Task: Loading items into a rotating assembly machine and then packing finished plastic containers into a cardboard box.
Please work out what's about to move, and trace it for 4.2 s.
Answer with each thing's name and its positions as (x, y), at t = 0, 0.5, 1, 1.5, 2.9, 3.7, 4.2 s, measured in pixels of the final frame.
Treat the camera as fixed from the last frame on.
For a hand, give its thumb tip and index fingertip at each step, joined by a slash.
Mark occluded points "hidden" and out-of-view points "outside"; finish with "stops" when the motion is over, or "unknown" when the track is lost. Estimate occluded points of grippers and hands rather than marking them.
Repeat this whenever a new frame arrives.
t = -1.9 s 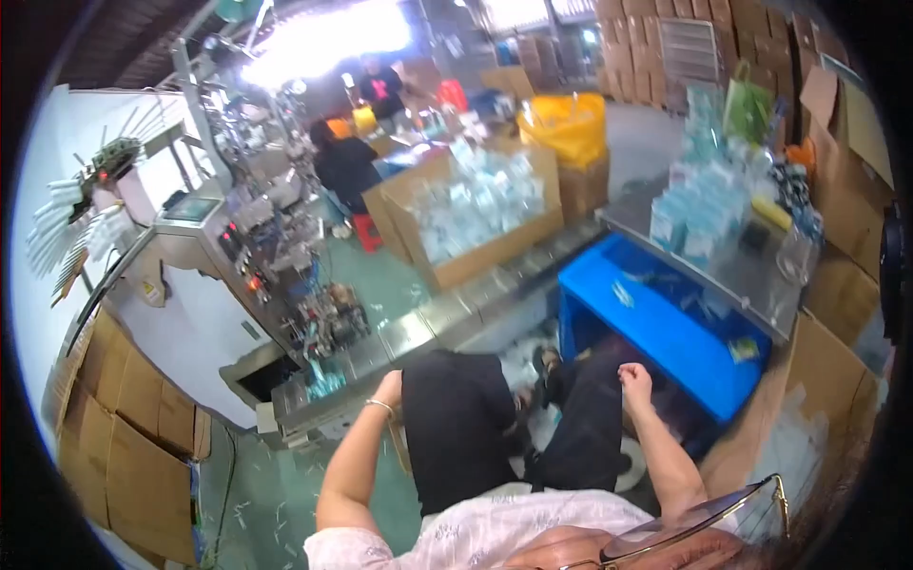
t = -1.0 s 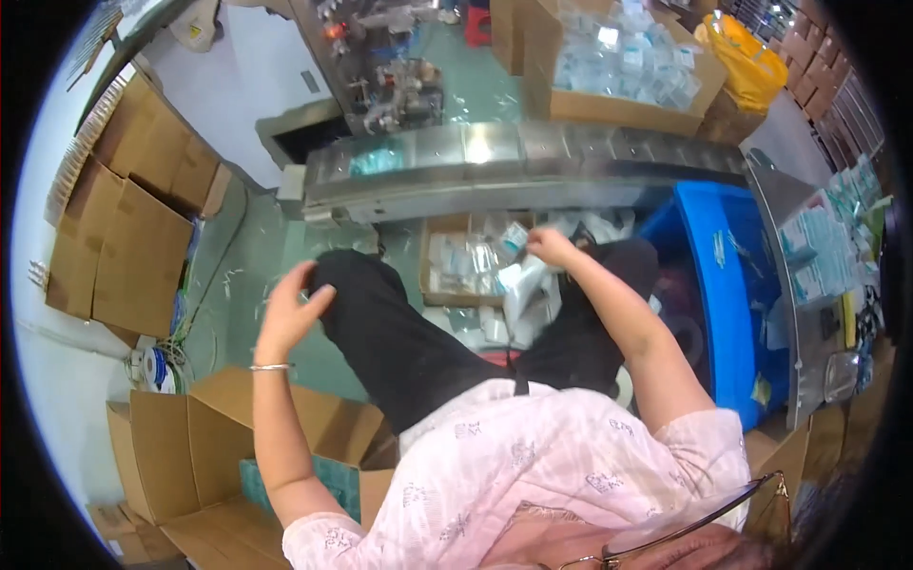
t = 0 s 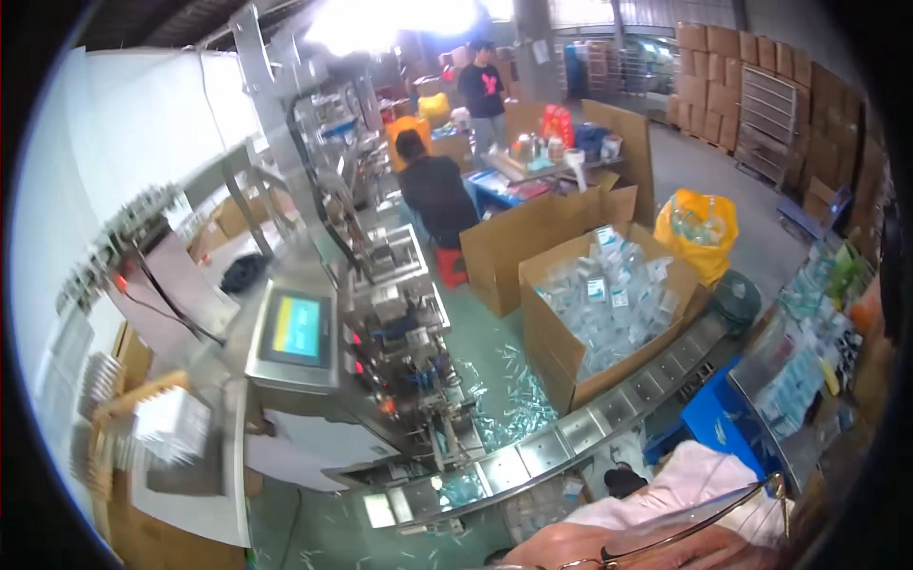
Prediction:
thin metal transfer rod: hidden hidden hidden hidden (147, 530) (162, 541) (185, 530)
row of white floss picks: hidden hidden hidden hidden hidden (169, 562) (186, 533)
left hand: (471, 550)/(472, 536) outside (175, 505)/(166, 489) (168, 475)/(170, 468) (204, 478)/(205, 458) (197, 414)/(207, 404) (189, 452)/(201, 441)
right hand: (529, 507)/(539, 505) (361, 503)/(358, 500) (256, 404)/(247, 384) (271, 442)/(268, 420) unknown

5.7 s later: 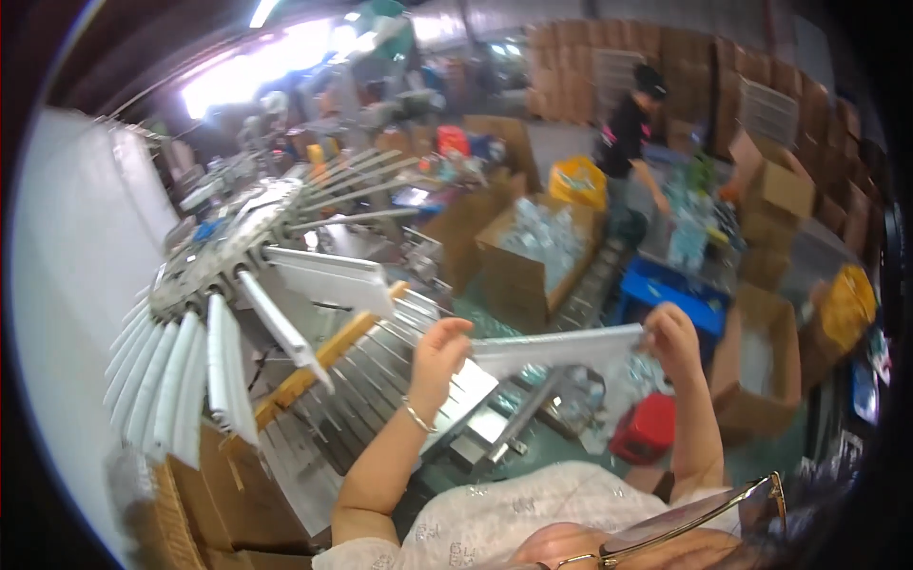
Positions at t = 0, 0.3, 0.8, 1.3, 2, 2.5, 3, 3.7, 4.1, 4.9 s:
thin metal transfer rod: (556, 336) (546, 285) (498, 230) (466, 285) (576, 307) (553, 348) (535, 373) (537, 366) (546, 333) (507, 214)
row of white floss picks: (556, 352) (545, 304) (495, 254) (472, 299) (572, 320) (557, 357) (538, 383) (539, 386) (541, 355) (503, 236)
left hand: (462, 335)/(466, 325) (446, 282)/(448, 276) (407, 255)/(396, 224) (411, 268)/(407, 243) (415, 398)/(414, 385) (421, 420)/(412, 403) (428, 396)/(425, 385) (446, 369)/(452, 365) (447, 337)/(453, 339) (405, 225)/(408, 206)
right hand: (660, 309)/(651, 321) (658, 270)/(643, 282) (596, 206)/(581, 210) (549, 280)/(538, 277) (671, 326)/(662, 325) (654, 347)/(646, 346) (639, 363)/(630, 363) (648, 349)/(635, 354) (649, 310)/(636, 320) (625, 211)/(609, 211)

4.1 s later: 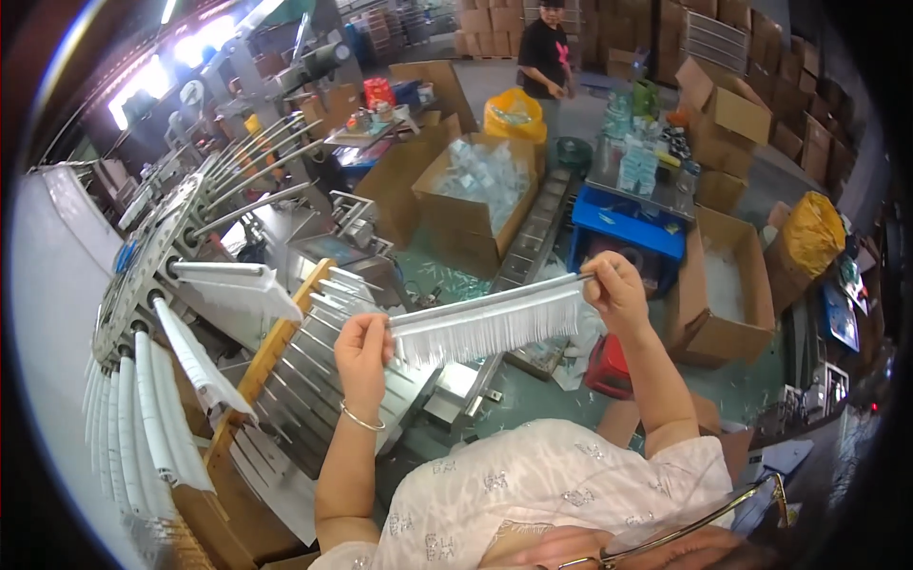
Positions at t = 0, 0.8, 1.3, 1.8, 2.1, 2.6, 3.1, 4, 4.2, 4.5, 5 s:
thin metal transfer rod: (488, 301) (417, 172) (306, 192) (313, 195) (326, 191) (337, 185) (422, 166) (424, 350) (410, 349) (409, 335) (405, 327)
row of white floss picks: (488, 322) (414, 197) (270, 228) (261, 232) (268, 229) (259, 230) stops
row of white floss picks: hidden hidden hidden hidden hidden hidden hidden hidden hidden (432, 349) (396, 331)
left hand: (379, 320)/(386, 322) (303, 207)/(302, 184) (398, 368)/(397, 351) (366, 445)/(363, 437) (377, 450)/(374, 443) (378, 451)/(377, 447) (371, 443)/(370, 438) (333, 309)/(332, 309) (326, 311)/(329, 313) (365, 329)/(372, 318) (349, 310)/(355, 305)
right hand: (606, 260)/(591, 272) (565, 148)/(545, 151) (373, 155)/(363, 163) (384, 143)/(366, 172) (382, 144)/(368, 178) (390, 145)/(374, 176) (547, 131)/(531, 150) (530, 375)/(519, 372) (508, 373)/(498, 371) (514, 367)/(503, 365) (489, 346)/(478, 343)

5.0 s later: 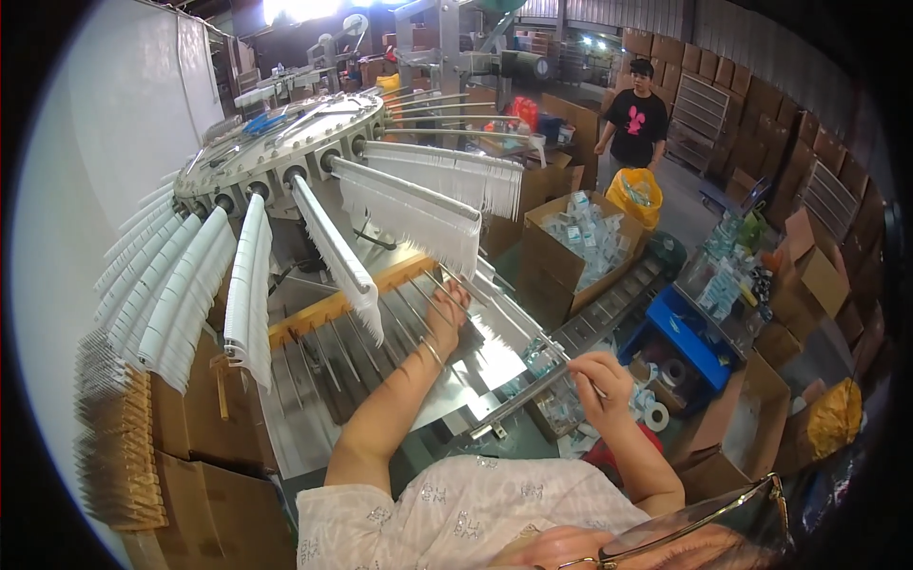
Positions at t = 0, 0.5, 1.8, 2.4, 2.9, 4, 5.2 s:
thin metal transfer rod: (521, 325) (539, 320) (605, 384) (627, 309) (630, 248) (567, 156) (522, 153)
row of white floss picks: (511, 325) (538, 327) (597, 395) (629, 321) (635, 254) (555, 172) (456, 151)
left hand: (457, 287)/(463, 285) (466, 299)/(463, 272) (499, 322)/(516, 307) (546, 280)/(548, 269) (562, 238)/(561, 231) (506, 182)/(504, 147) (431, 410)/(433, 402)
right hand: (582, 373)/(577, 366) (604, 365)/(596, 362) (692, 416)/(674, 415) (712, 318)/(694, 327) (695, 242)/(681, 253) (625, 162)/(614, 159) (561, 138)/(545, 157)

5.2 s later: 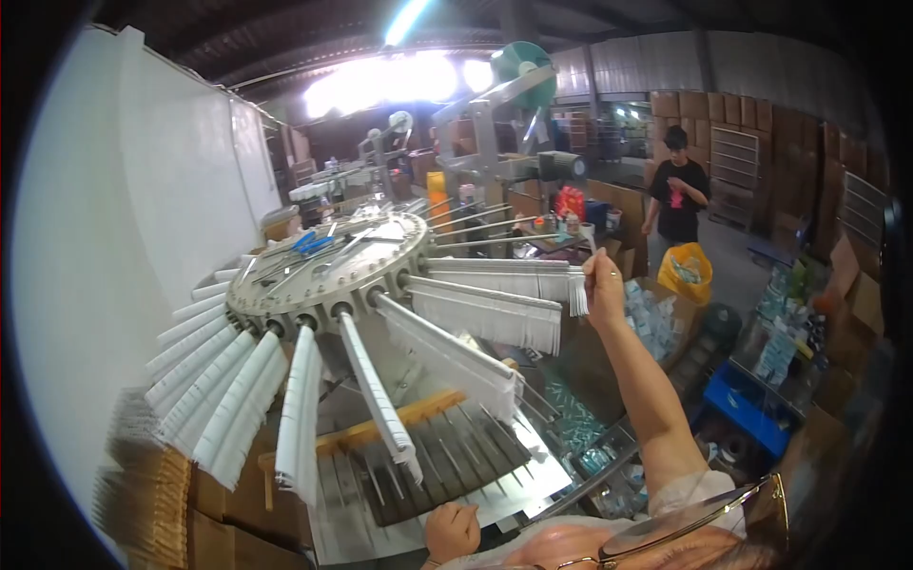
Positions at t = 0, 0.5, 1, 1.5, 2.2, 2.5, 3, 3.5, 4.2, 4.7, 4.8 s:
thin metal transfer rod: (568, 271) (578, 268) (610, 385) (545, 418) (539, 416) (564, 412) (619, 436) (613, 441) (605, 448) (611, 450) (616, 450)
left hand: (475, 516)/(478, 510) (465, 513)/(464, 504) (521, 481)/(531, 466) (492, 477)/(498, 459) (496, 493)/(495, 457) (506, 486)/(501, 450) (549, 470)/(564, 444) (515, 402)/(513, 395) (528, 403)/(524, 403) (542, 415)/(538, 411) (560, 436)/(553, 420)
right hand: (604, 252)/(590, 273) (625, 251)/(606, 271) (696, 327)/(688, 350) (564, 287)/(560, 283) (576, 334)/(573, 338) (604, 374)/(610, 381) (672, 411)/(655, 415) (686, 480)/(678, 471) (666, 491)/(660, 482) stops

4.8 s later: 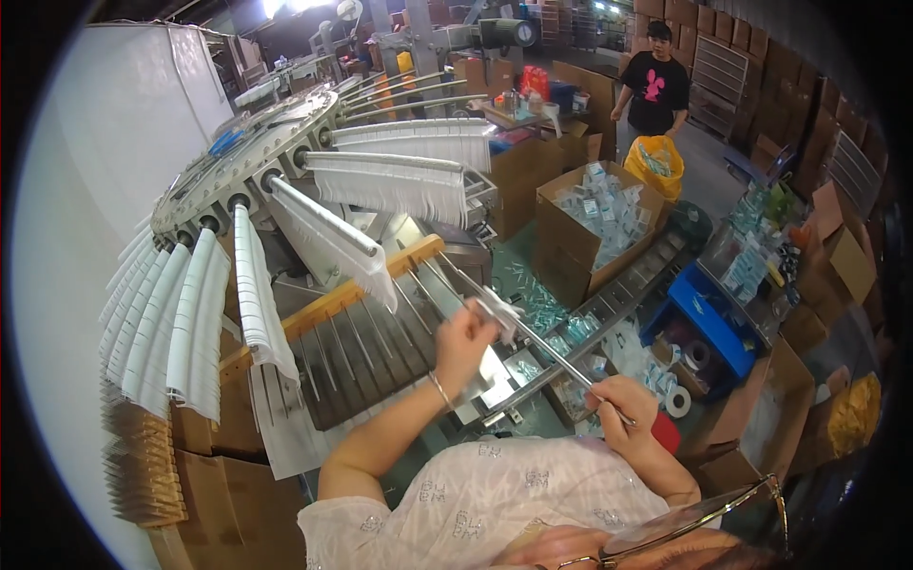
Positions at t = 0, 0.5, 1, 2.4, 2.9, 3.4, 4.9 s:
thin metal transfer rod: (549, 349) (517, 385) hidden hidden hidden hidden hidden
wooden rack with metal pins: (332, 302) (332, 302) (337, 299) (178, 547) (171, 528) (171, 528) hidden
wooden pin rack full of white floss picks: hidden outside outside outside outside outside (304, 360)
small bunch of white floss picks: (499, 313) (501, 412) (344, 387) hidden hidden hidden hidden
left hand: (491, 325)/(483, 306) (427, 413)/(430, 397) (303, 388)/(290, 376) (211, 543)/(209, 547) (238, 563)/(238, 557) outside (197, 399)/(206, 393)
right hand: (607, 399)/(599, 389) (589, 363)/(577, 368) (429, 327)/(428, 314) (208, 540)/(205, 543) outside outside (467, 328)/(493, 333)

